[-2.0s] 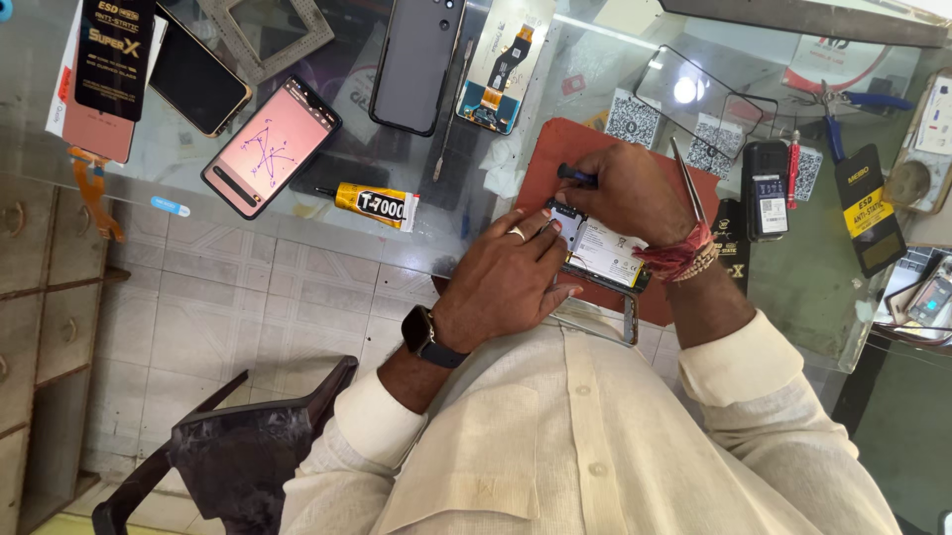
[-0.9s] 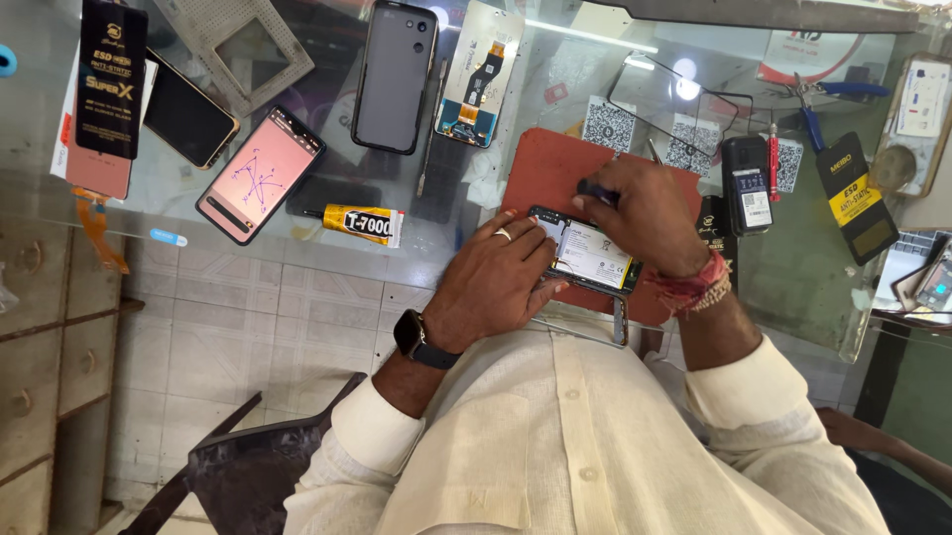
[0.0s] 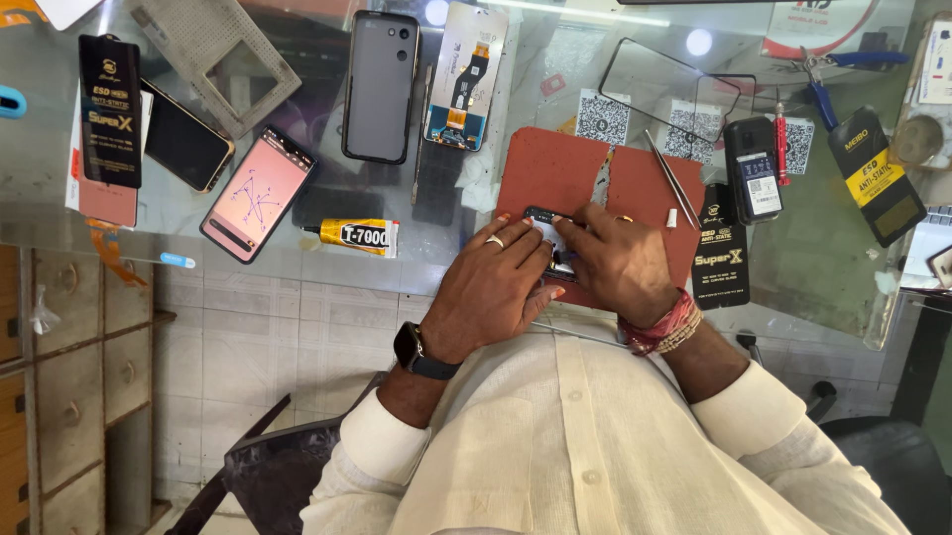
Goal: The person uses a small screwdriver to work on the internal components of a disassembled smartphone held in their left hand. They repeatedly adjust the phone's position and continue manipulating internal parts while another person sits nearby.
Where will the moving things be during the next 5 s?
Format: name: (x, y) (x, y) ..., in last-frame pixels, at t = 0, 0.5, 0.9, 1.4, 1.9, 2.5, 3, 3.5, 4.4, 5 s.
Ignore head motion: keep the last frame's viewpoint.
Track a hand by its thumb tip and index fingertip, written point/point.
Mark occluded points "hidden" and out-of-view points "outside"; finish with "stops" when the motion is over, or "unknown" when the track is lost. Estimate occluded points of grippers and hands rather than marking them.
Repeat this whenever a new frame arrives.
disassembled smartphone: (559, 250) (577, 252) (579, 250) (579, 252) (576, 253) (583, 250) (586, 251) (587, 251) (593, 252) (582, 249)
small blue screwdriver: (565, 257) (655, 282) (658, 330) (671, 311) (684, 265) (696, 254) (689, 253) (683, 250) (679, 287) (669, 289)
silver phone frame: (583, 318) (583, 318) (568, 308) (577, 282) (575, 262) (581, 260) (585, 260) (590, 257) (604, 256) (594, 251)
left hand: (561, 293)/(544, 251) (516, 257)/(533, 226) (507, 251)/(530, 225) (499, 244)/(530, 207) (491, 245)/(507, 181) (520, 264)/(522, 179) (523, 261)/(545, 190) (547, 276)/(557, 205) (571, 283)/(575, 215) (616, 288)/(640, 225)
right hand: (573, 250)/(557, 221) (650, 281)/(623, 259) (639, 333)/(629, 312) (637, 303)/(646, 296) (644, 264)/(646, 249) (653, 254)/(657, 238) (650, 254)/(657, 234) (657, 253)/(658, 241) (632, 292)/(662, 246) (631, 294)/(661, 237)

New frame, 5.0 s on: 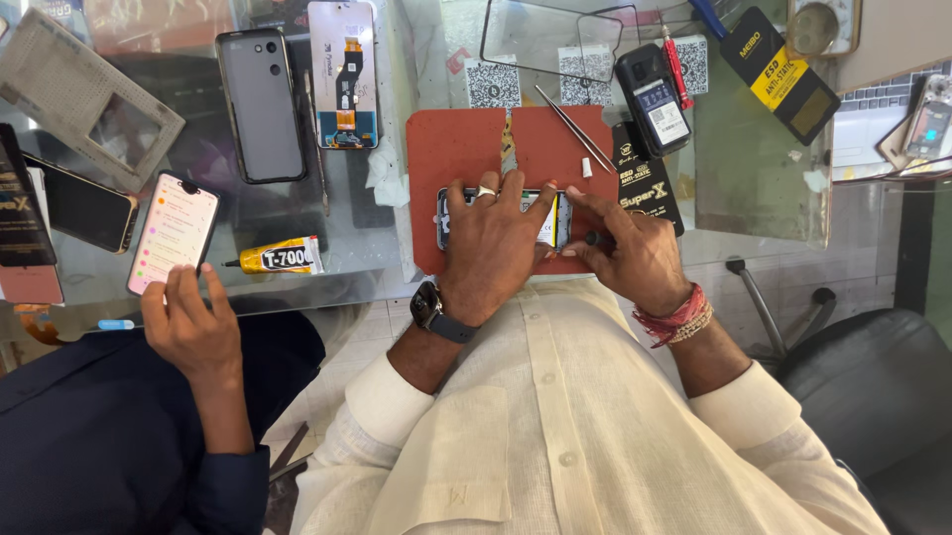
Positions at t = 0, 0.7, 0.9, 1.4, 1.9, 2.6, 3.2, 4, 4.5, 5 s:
disassembled smartphone: (506, 220) (503, 220) (503, 220) (503, 220) (503, 221) (505, 224) (520, 198) (534, 214) (515, 211) (517, 195)
small blue screwdriver: (598, 239) (591, 244) (602, 253) (582, 293) (588, 288) (590, 264) (602, 225) (622, 248) (590, 232) (590, 206)
silver phone frame: (506, 220) (503, 220) (503, 220) (503, 220) (503, 221) (505, 224) (520, 196) (534, 212) (519, 204) (519, 184)
left hand: (548, 250)/(553, 183) (557, 244)/(559, 183) (555, 250)/(561, 188) (556, 246)/(565, 188) (558, 249)/(568, 185) (534, 242)/(552, 211) (550, 212)/(557, 198) (546, 225)/(548, 214) (500, 215)/(499, 191) (516, 193)/(509, 158)
right hand: (565, 253)/(576, 189) (575, 247)/(577, 187) (581, 247)/(575, 223) (575, 265)/(572, 252) (583, 268)/(572, 250) (572, 259)/(561, 227) (575, 220)/(574, 197) (568, 227)/(580, 205) (537, 217)/(542, 205) (534, 196)/(537, 183)

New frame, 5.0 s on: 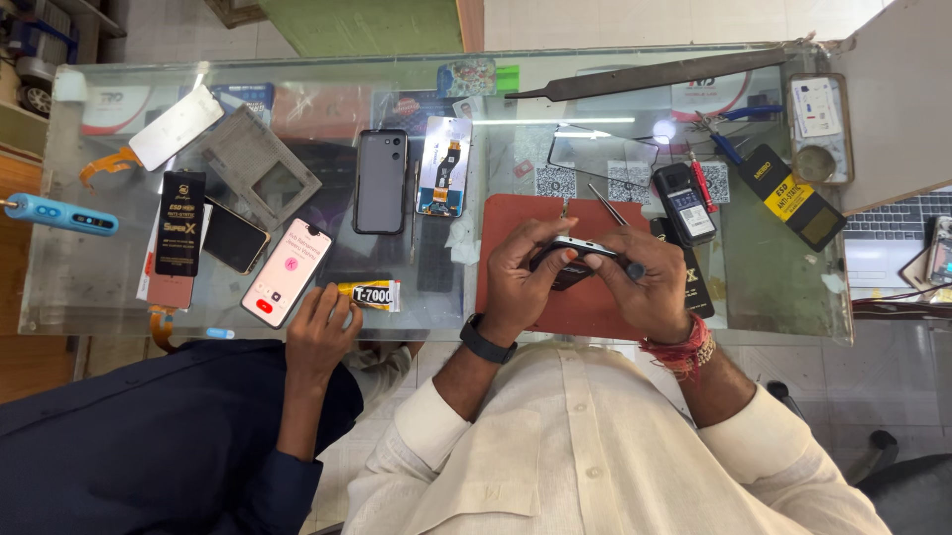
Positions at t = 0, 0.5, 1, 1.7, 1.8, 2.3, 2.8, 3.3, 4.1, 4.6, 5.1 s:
disassembled smartphone: (573, 256) (560, 257) (555, 260) (533, 260) (527, 260) (542, 273) (545, 282) (532, 280) (538, 274) stops
small blue screwdriver: (632, 269) (632, 271) (615, 274) (579, 289) (578, 293) (581, 295) (586, 317) (579, 332) (574, 312) (570, 316) (557, 321)
silver phone frame: (576, 247) (564, 246) (560, 252) (536, 251) (529, 252) (543, 267) (545, 280) (532, 280) (538, 274) stops
left hand: (572, 253)/(569, 227) (575, 258)/(570, 241) (571, 260)/(566, 247) (513, 249)/(509, 238) (488, 243)/(487, 230) (535, 270)/(538, 248) (542, 280)/(532, 263) (508, 282)/(503, 237) (527, 280)/(511, 235) (524, 280)/(511, 234) (542, 293)/(505, 225)
right hand: (587, 258)/(590, 248) (590, 254)/(601, 244) (577, 257)/(588, 247) (552, 274)/(559, 260) (546, 278)/(554, 263) (560, 288)/(566, 278) (564, 301)/(568, 292) (552, 312)/(556, 301) (571, 304)/(565, 286) (557, 300)/(560, 291) (557, 299)/(569, 290)

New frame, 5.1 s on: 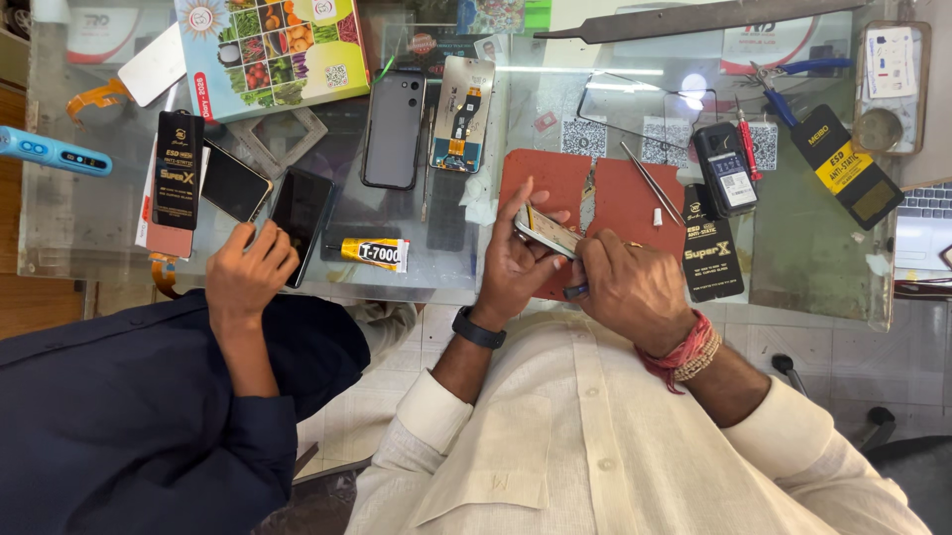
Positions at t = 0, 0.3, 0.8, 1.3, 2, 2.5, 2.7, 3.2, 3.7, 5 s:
disassembled smartphone: (555, 236) (552, 230) (551, 232) (562, 245) (563, 241) (563, 240) (565, 242) (560, 238) (551, 241) (601, 251)
small blue screwdriver: (577, 291) (573, 290) (575, 282) (627, 281) (620, 304) (603, 308) (609, 315) (610, 293) (604, 283) (656, 279)
silver phone frame: (555, 236) (552, 230) (551, 232) (562, 245) (563, 241) (563, 240) (565, 242) (560, 238) (551, 239) (604, 249)
left hand: (561, 260)/(527, 184) (559, 257)/(516, 175) (542, 256)/(528, 185) (542, 247)/(532, 201) (538, 245)/(533, 200) (541, 246)/(533, 202) (540, 247)/(531, 202) (550, 243)/(535, 191) (526, 236)/(532, 211) (573, 242)/(585, 240)
right hand: (578, 268)/(593, 259) (575, 265)/(585, 254) (571, 262)/(584, 255) (616, 250)/(604, 242) (591, 295)/(601, 276) (579, 288)/(584, 270) (588, 299)/(593, 287) (580, 288)/(590, 247) (584, 256)/(583, 244) (623, 271)/(635, 259)

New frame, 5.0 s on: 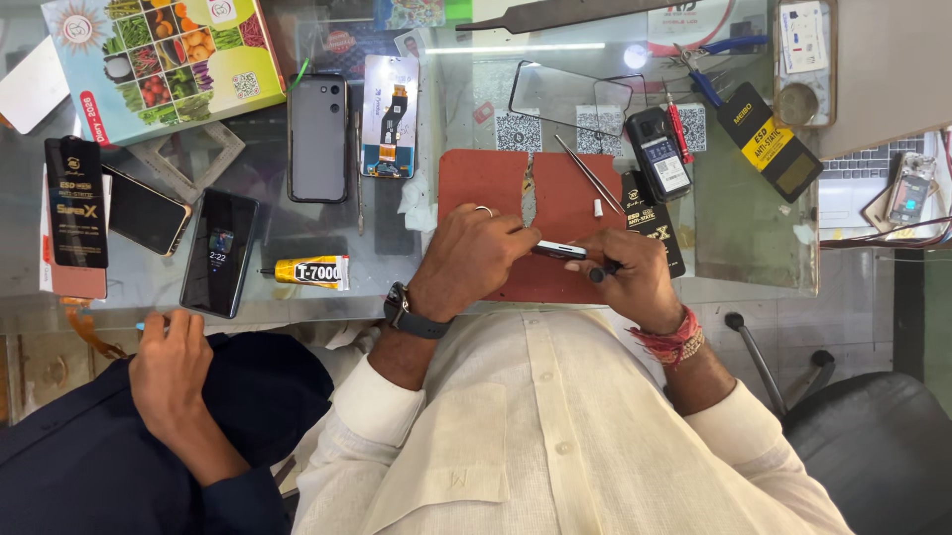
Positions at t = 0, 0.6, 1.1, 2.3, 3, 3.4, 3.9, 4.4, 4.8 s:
disassembled smartphone: (544, 248) (552, 244) (535, 252) (528, 250) (524, 249) (527, 257) (547, 264) (557, 264) (544, 257)
small blue screwdriver: (601, 270) (619, 283) (589, 291) (585, 288) (571, 281) (593, 277) (626, 284) (631, 293) (602, 282)
silver phone frame: (547, 247) (554, 239) (536, 246) (529, 241) (527, 240) (524, 247) (550, 260) (560, 263) (546, 253)
left hand: (515, 243)/(527, 240) (528, 250)/(533, 232) (520, 258)/(523, 221) (524, 247)/(531, 228) (482, 235)/(468, 217) (514, 255)/(517, 239) (551, 267)/(556, 249) (563, 267)/(568, 251) (544, 261)/(545, 245)
right hand: (569, 265)/(579, 253) (568, 264)/(578, 228) (549, 266)/(558, 241) (547, 251)/(550, 234) (539, 257)/(540, 237) (549, 265)/(551, 226) (567, 263)/(578, 250) (576, 263)/(586, 254) (559, 275)/(562, 235)

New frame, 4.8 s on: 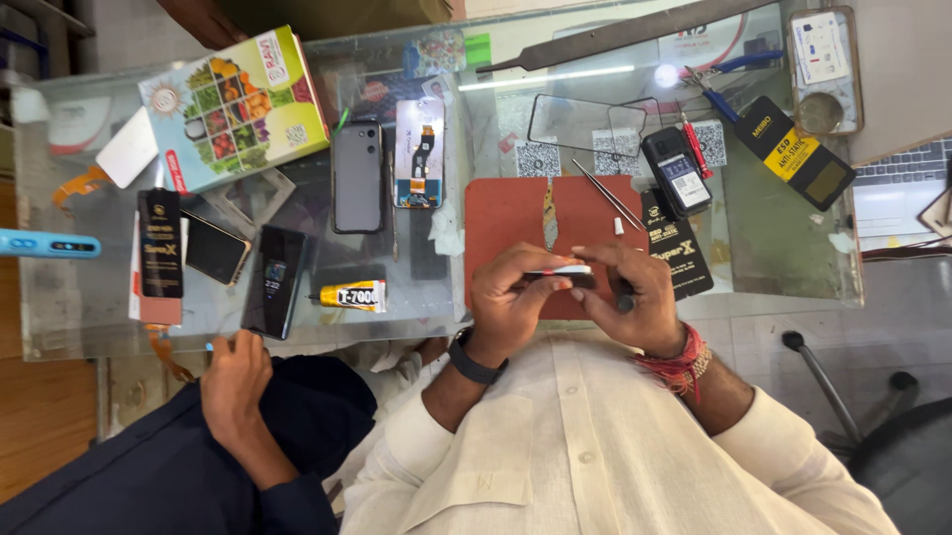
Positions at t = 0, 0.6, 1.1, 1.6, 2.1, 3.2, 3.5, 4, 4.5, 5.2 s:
disassembled smartphone: (564, 275) (550, 275) (537, 268) (550, 274) (563, 277) (590, 288) (586, 284) (585, 277) (555, 262) (543, 255)
small blue screwdriver: (623, 297) (589, 296) (562, 288) (599, 289) (600, 288) (658, 317) (651, 313) (652, 306) (623, 284) (606, 265)
silver phone frame: (565, 270) (551, 271) (536, 262) (550, 267) (563, 270) (593, 283) (589, 283) (585, 274) (558, 254) (545, 245)
left hand: (564, 278)/(563, 263) (537, 271)/(538, 259) (535, 263)/(534, 255) (546, 273)/(539, 230) (551, 272)/(555, 264) (574, 278)/(577, 280) (582, 290)/(582, 287) (572, 283)/(572, 269) (548, 272)/(545, 233) (546, 248)/(541, 237)
right hand: (581, 292)/(580, 253) (560, 286)/(558, 268) (542, 278)/(543, 265) (574, 275)/(571, 265) (576, 282)/(573, 258) (617, 298)/(617, 284) (613, 299)/(613, 279) (610, 290)/(610, 262) (570, 265)/(571, 249) (556, 253)/(563, 234)

